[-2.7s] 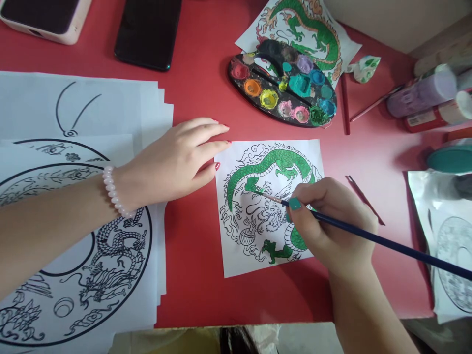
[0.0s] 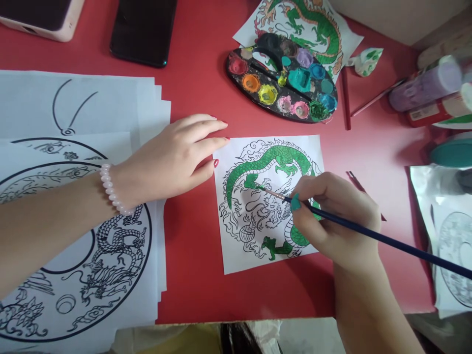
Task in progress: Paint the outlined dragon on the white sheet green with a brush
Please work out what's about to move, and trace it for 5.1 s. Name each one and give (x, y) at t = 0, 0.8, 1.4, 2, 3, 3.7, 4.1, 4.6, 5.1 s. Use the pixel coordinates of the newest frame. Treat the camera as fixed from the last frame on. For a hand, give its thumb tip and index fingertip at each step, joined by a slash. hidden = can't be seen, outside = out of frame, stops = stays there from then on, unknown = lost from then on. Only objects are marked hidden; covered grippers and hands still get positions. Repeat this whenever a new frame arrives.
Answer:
long dark blue paintbrush: (369, 233) (384, 246) (380, 252) (378, 250) (378, 250) (378, 244) stops

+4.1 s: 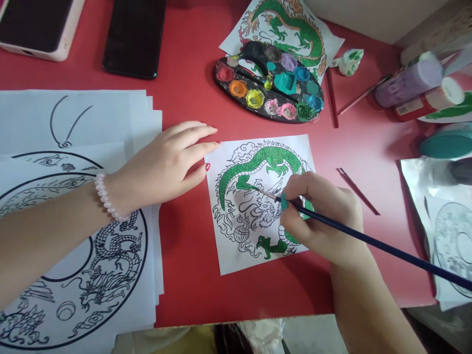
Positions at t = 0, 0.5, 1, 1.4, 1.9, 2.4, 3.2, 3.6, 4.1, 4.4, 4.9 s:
long dark blue paintbrush: (360, 236) (359, 239) (358, 238) (357, 238) (356, 238) (355, 239) (353, 243) (353, 244) (367, 215) (362, 217) (356, 220)
left hand: (206, 161)/(219, 146) (206, 162)/(218, 147) (207, 161)/(217, 146) (206, 161)/(217, 146) (206, 161)/(217, 146) (207, 162)/(217, 147) (207, 161)/(220, 147) (206, 161)/(221, 147) (207, 160)/(219, 147) (212, 170)/(220, 147) (212, 173)/(219, 147)
right hand: (292, 207)/(293, 209) (292, 207)/(292, 210) (292, 207)/(293, 210) (291, 207)/(291, 210) (292, 207)/(293, 210) (293, 210)/(292, 213) (291, 212)/(292, 213) (292, 213)/(293, 213) (293, 194)/(297, 195) (289, 192)/(296, 204) (285, 196)/(289, 204)

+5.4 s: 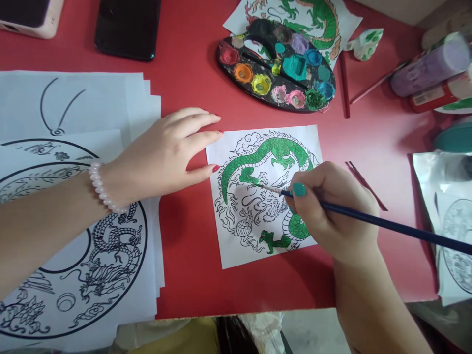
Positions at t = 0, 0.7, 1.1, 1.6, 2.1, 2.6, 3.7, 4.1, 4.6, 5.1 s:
long dark blue paintbrush: (370, 219) (366, 221) (368, 219) (365, 223) (363, 224) (363, 225) (365, 226) (366, 227) (369, 229) (375, 222)

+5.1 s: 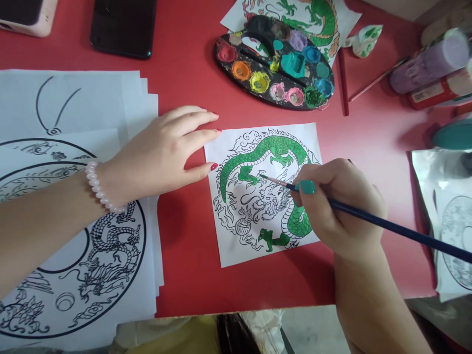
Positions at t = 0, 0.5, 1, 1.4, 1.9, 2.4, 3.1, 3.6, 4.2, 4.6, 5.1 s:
long dark blue paintbrush: (372, 219) (373, 222) (364, 218) (362, 216) (358, 217) (358, 217) (355, 215) (353, 220) (364, 215) (375, 199) (404, 134)
right hand: (298, 186)/(301, 195) (287, 183)/(295, 203) (283, 180)/(290, 203) (285, 180)/(291, 202) (284, 179)/(289, 201) (284, 182)/(292, 204) (283, 179)/(290, 202) (279, 183)/(286, 206) (290, 176)/(291, 201) (319, 155)/(319, 144) (351, 116)/(354, 111)

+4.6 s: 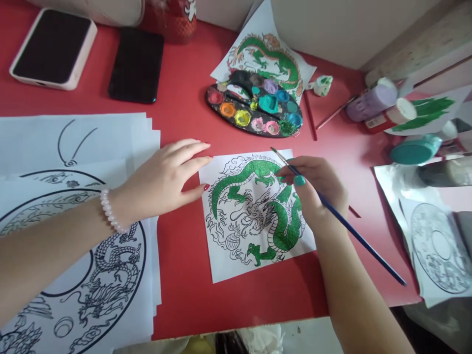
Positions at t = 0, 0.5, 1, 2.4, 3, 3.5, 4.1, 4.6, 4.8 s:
long dark blue paintbrush: (333, 211) (355, 158) (353, 154) (351, 195) (330, 198) (323, 189) (319, 187) stops
right hand: (291, 177)/(290, 167) (315, 143)/(318, 140) (308, 138)/(312, 135) (279, 196)/(298, 191) (275, 197)/(295, 194) (278, 184)/(293, 191) (276, 182)/(289, 189) stops

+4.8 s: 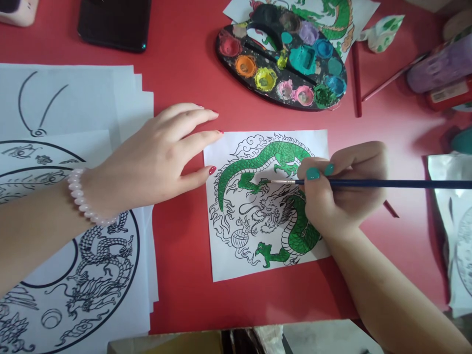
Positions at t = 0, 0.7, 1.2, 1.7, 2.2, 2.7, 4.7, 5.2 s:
long dark blue paintbrush: (379, 183) (377, 203) (377, 215) (373, 225) (366, 228) (365, 231) (366, 222) (369, 219)
right hand: (309, 170)/(327, 179) (304, 181)/(333, 193) (297, 186)/(341, 212) (296, 195)/(344, 209) (295, 195)/(343, 213) (293, 198)/(344, 216) (297, 192)/(348, 213) (299, 193)/(349, 212)

